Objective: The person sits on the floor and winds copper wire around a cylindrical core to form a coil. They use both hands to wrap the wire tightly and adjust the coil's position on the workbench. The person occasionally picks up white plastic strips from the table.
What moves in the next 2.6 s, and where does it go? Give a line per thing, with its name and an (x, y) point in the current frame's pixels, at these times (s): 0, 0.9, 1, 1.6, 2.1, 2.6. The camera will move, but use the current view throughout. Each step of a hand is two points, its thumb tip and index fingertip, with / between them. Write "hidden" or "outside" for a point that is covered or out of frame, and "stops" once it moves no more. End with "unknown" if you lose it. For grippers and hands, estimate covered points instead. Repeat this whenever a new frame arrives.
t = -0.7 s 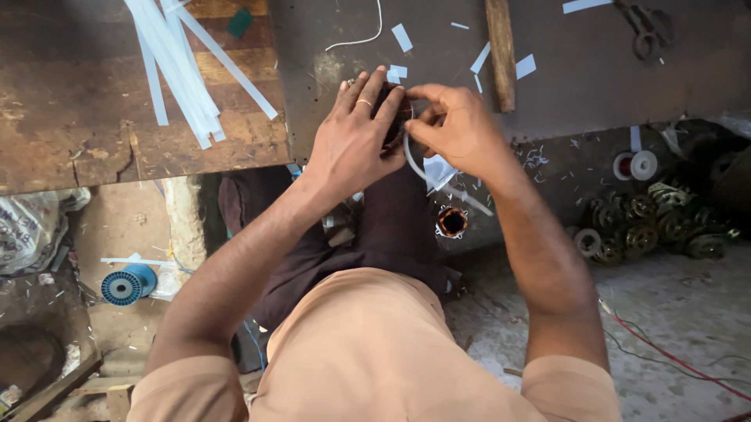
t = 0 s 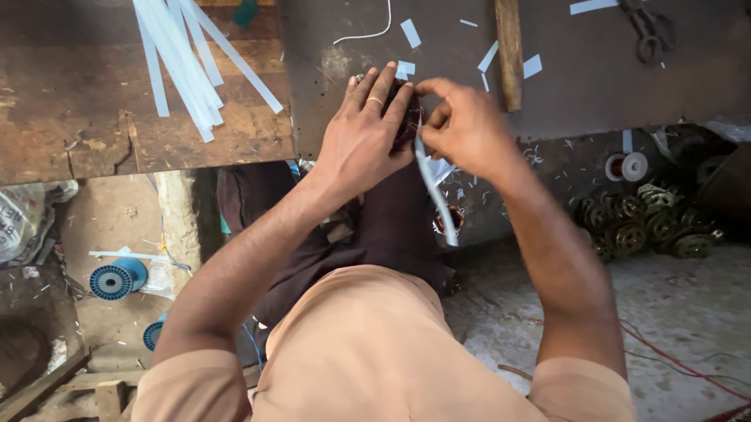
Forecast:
copper-wound stator coil: (397, 117) (379, 97) (380, 96) (375, 108) (387, 117) (380, 113)
white binding strip: (433, 188) hidden hidden hidden hidden (439, 161)
left hand: (404, 143)/(406, 82) (368, 144)/(386, 39) (361, 142)/(392, 55) (384, 154)/(359, 71) (405, 107)/(403, 83) (396, 111)/(387, 48)
right hand: (426, 130)/(417, 90) (412, 104)/(412, 91) (410, 105)/(410, 92) (405, 102)/(401, 86) (414, 106)/(407, 88) (416, 100)/(405, 84)

